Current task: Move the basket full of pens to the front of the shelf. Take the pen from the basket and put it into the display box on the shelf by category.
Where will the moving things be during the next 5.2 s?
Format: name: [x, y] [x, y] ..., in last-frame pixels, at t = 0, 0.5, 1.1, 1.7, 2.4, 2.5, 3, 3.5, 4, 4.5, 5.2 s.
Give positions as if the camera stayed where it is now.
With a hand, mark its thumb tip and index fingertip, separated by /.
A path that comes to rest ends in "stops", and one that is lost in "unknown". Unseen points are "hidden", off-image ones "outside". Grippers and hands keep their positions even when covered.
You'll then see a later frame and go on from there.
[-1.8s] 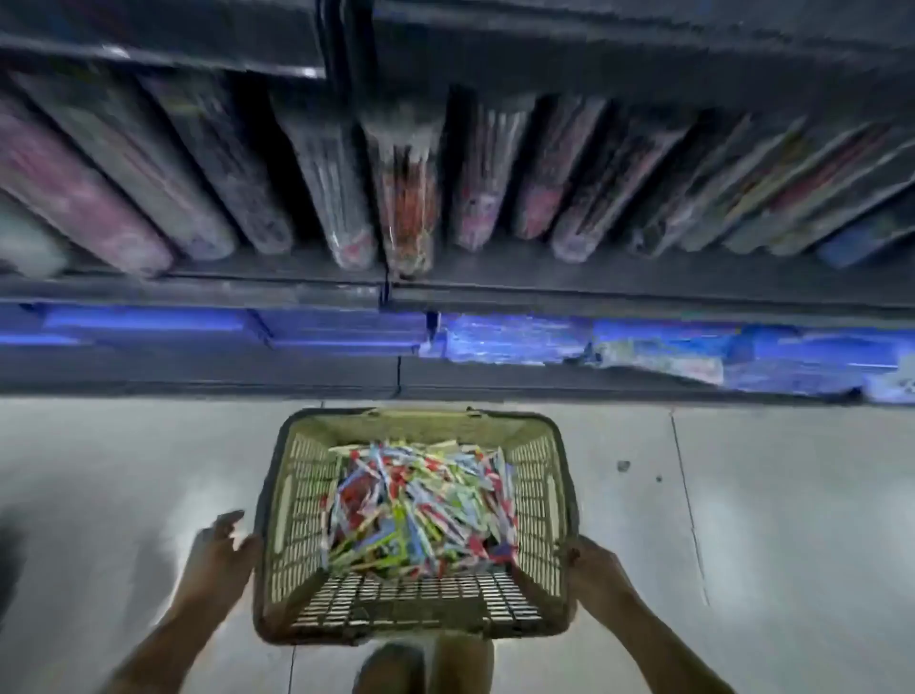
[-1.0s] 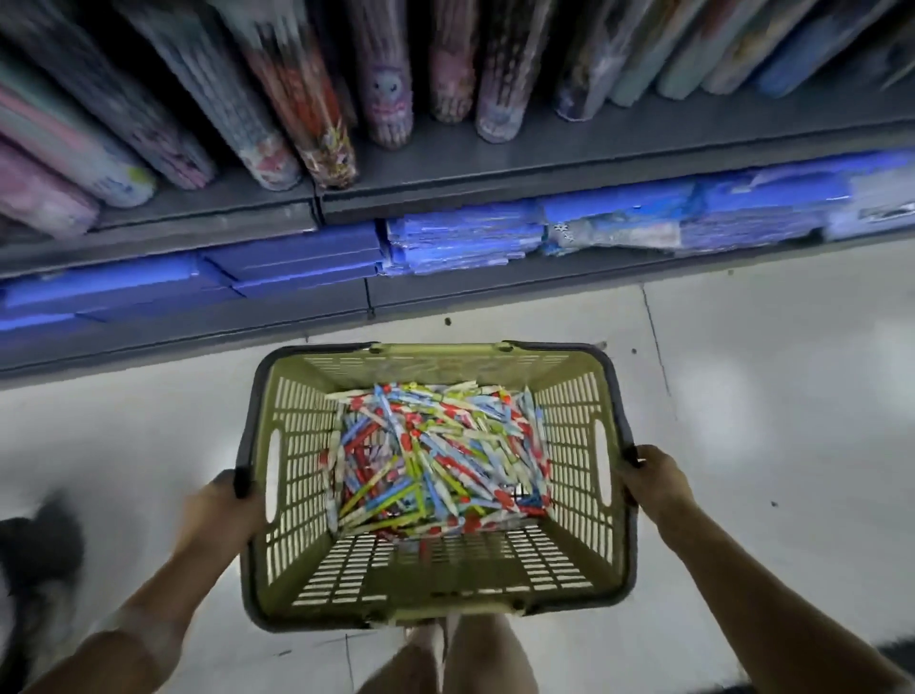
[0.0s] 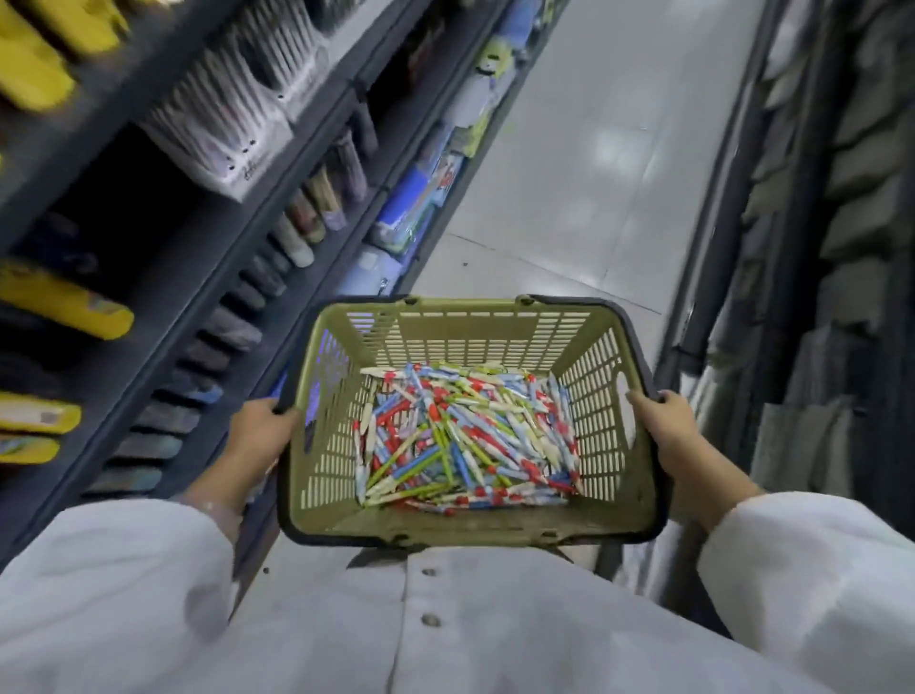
olive green shopping basket of pens: [472, 426] [582, 129] outside outside outside outside outside outside outside outside outside
left hand: [302, 409]/[292, 429] [450, 114]/[444, 121] outside outside outside outside outside outside outside outside outside
right hand: [627, 389]/[633, 400] [727, 151]/[730, 176] outside outside outside outside outside outside outside outside outside

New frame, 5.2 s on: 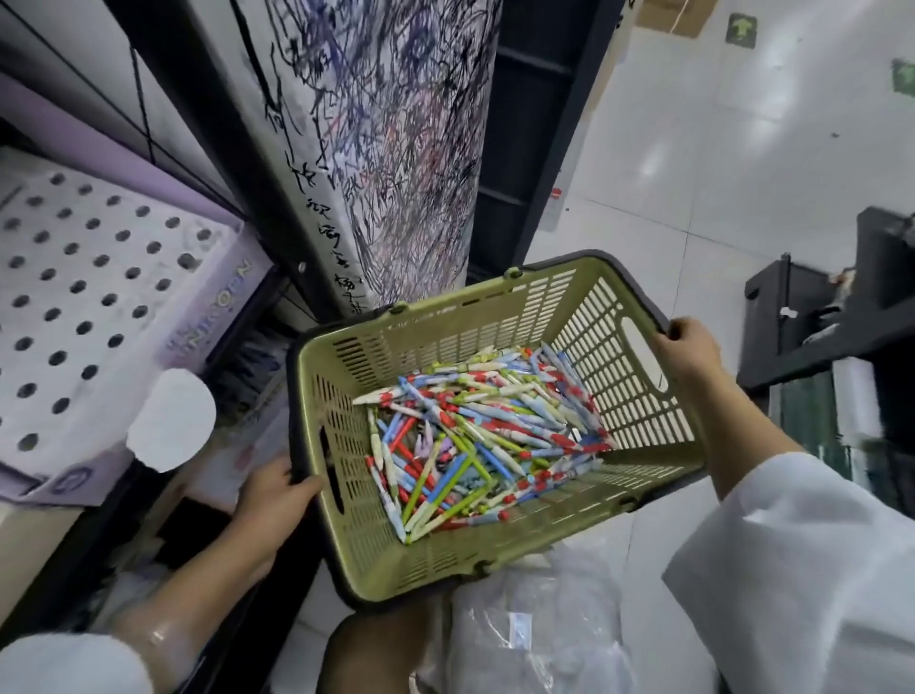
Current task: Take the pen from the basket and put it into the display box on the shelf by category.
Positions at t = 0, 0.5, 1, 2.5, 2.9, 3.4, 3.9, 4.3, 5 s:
olive green shopping basket of pens: [497, 432] [397, 501] [397, 501] [397, 501] [397, 501] [397, 501] hidden hidden hidden
left hand: [323, 481]/[330, 461] [404, 447]/[413, 429] [416, 461]/[423, 461] outside outside outside outside outside outside
right hand: [657, 337]/[655, 338] [498, 436]/[508, 401] [499, 423]/[508, 395] outside outside outside outside outside outside

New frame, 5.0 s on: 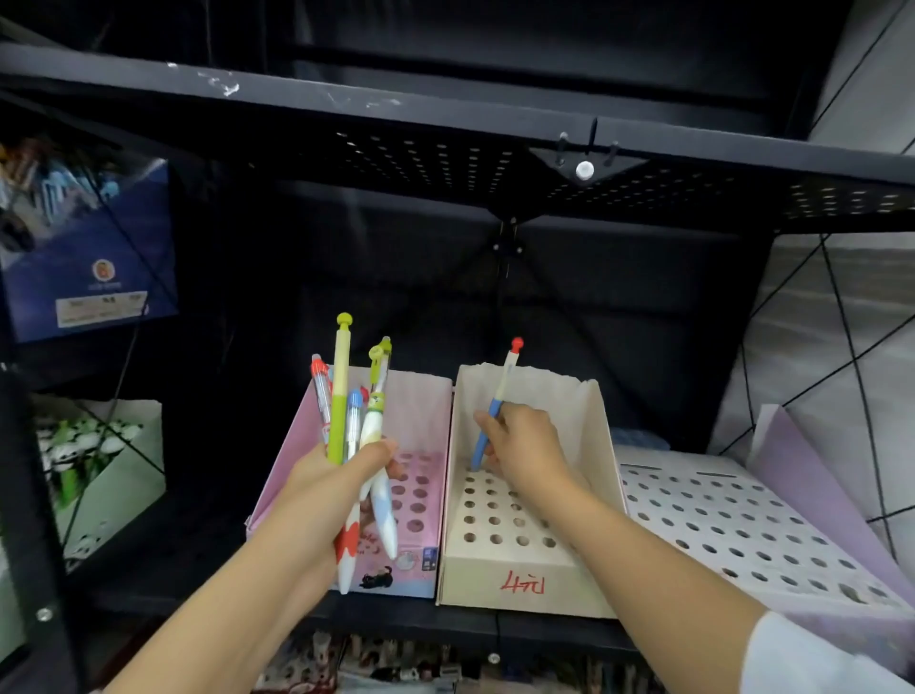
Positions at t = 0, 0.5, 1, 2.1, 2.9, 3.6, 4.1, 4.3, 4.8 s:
blue and cream pen with red ball top: [496, 405] [476, 422] hidden hidden [472, 394] stops
green and white retractable pen: [375, 444] [369, 451] [372, 457] [331, 414] [328, 409] stops
lime green pen with ball top: [339, 393] [332, 401] [348, 401] [212, 408] [315, 366] [522, 418] [514, 405] stops
pink and white retractable pen: hidden [360, 403] [345, 382] [235, 411] [323, 404] [400, 398] [410, 399] [398, 411] [371, 376]
blue and white retractable pen: [355, 451] [349, 451] [357, 442] [241, 490] [314, 498] [398, 472] [405, 477] [381, 479] [249, 437]
red and white retractable pen: [333, 465] [328, 473] [326, 466] [200, 478] [278, 477] [367, 453] [370, 456] [351, 461] [225, 460]
left hand: [387, 438]/[390, 449] [380, 448]/[384, 453] [392, 446]/[389, 442] [256, 444]/[264, 451] [330, 457]/[334, 459] [410, 433]/[416, 445] [423, 435]/[427, 446] [407, 426]/[414, 451] [282, 426]/[274, 438]
right hand: [477, 406]/[480, 432] [462, 455]/[472, 445] [378, 351]/[381, 388] [328, 395]/[336, 403] [333, 311]/[330, 324] [517, 397]/[526, 400] [423, 396]/[404, 415] [401, 407]/[377, 416] [384, 326]/[399, 315]

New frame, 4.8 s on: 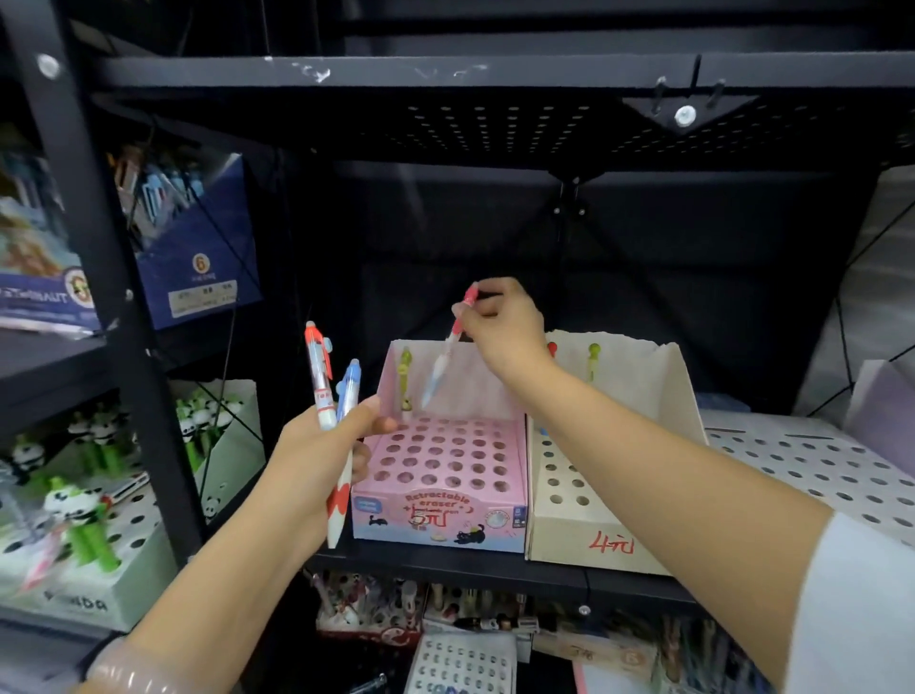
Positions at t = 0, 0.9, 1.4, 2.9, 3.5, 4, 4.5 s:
pink and white retractable pen: [448, 348] hidden hidden hidden [440, 392] stops
blue and white retractable pen: [347, 408] [356, 423] [416, 368] hidden [481, 399] stops
red and white retractable pen: [329, 429] [333, 436] [378, 389] [400, 425] [467, 372] [459, 394] [459, 394]
left hand: [375, 398]/[369, 408] [387, 413]/[375, 420] [403, 382]/[392, 412] [392, 407]/[427, 433] [400, 464]/[380, 412] [391, 480]/[373, 420] [516, 472]/[511, 423]
right hand: [457, 298]/[470, 288] [344, 383]/[362, 416] [423, 336]/[404, 361] [407, 354]/[389, 367] [466, 329]/[477, 320] [462, 363]/[473, 345] [568, 396]/[554, 401]

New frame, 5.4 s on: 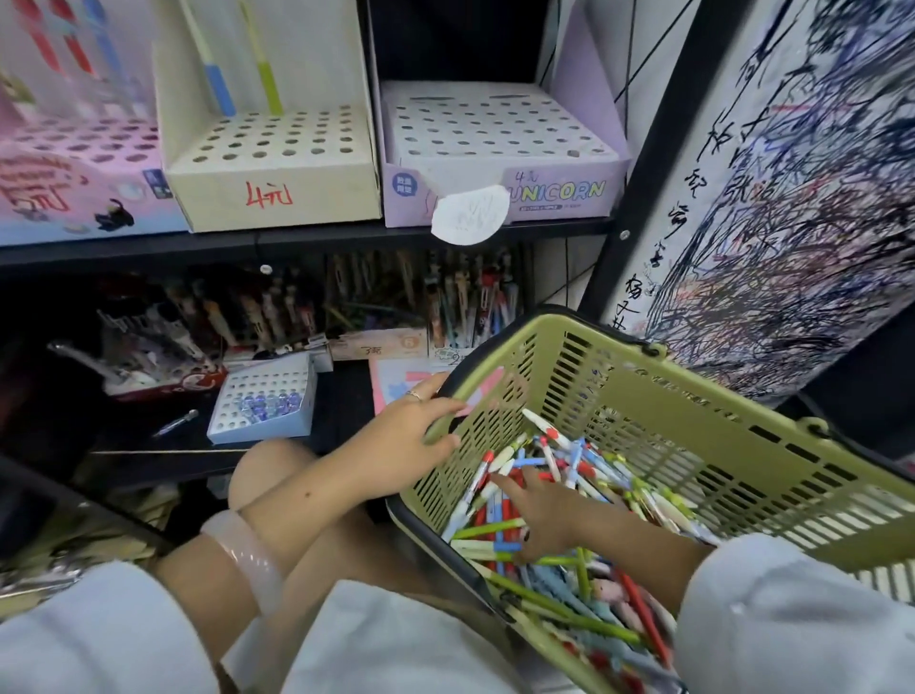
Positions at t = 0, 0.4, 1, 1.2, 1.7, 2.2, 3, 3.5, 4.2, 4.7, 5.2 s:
green and white retractable pen: hidden hidden hidden hidden hidden hidden hidden [533, 506] [583, 393] [578, 351] [535, 341]
bunch of red and blue pens: hidden hidden hidden hidden hidden hidden hidden [512, 526] [556, 427] [538, 383] [489, 368]
left hand: [462, 427]/[471, 389] [456, 431]/[469, 389] [464, 444]/[472, 396] [464, 443]/[474, 396] [466, 436]/[475, 391] [466, 437]/[473, 391] [463, 441]/[471, 397] [460, 438]/[471, 394] [520, 429]/[514, 364] [520, 420]/[545, 430] [496, 373]/[520, 371]
right hand: [517, 558]/[488, 470] [541, 542]/[546, 524] [515, 527]/[535, 529] [491, 492]/[505, 499] [473, 488]/[488, 490] [481, 474]/[485, 484] [462, 500]/[464, 507] [486, 515]/[483, 516] [546, 386]/[553, 382] [533, 338]/[526, 324] [488, 328]/[464, 328]

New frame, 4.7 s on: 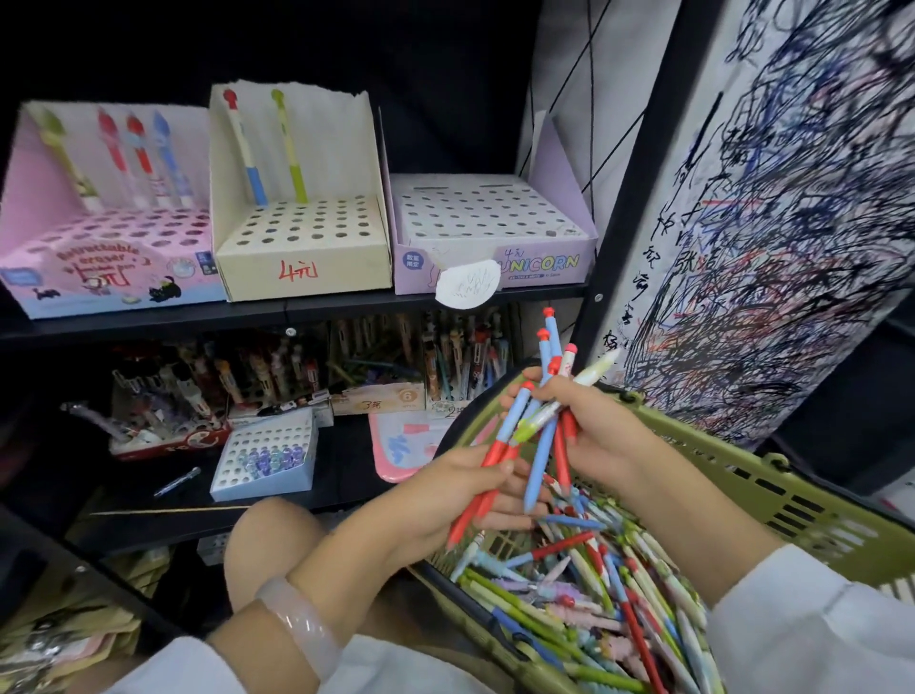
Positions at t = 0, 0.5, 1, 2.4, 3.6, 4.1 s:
green and white retractable pen: [565, 398] [527, 389] [531, 388] [342, 381] [83, 150] [80, 133]
bunch of red and blue pens: [532, 426] [489, 414] [472, 409] [231, 373] outside outside
left hand: [517, 460]/[540, 469] [495, 418]/[515, 416] [492, 433]/[492, 448] [271, 349]/[277, 365] outside/[7, 245] outside
right hand: [525, 387]/[519, 376] [486, 380]/[466, 380] [485, 370]/[450, 373] [350, 406]/[345, 392] [68, 53]/[81, 68] [24, 61]/[58, 65]

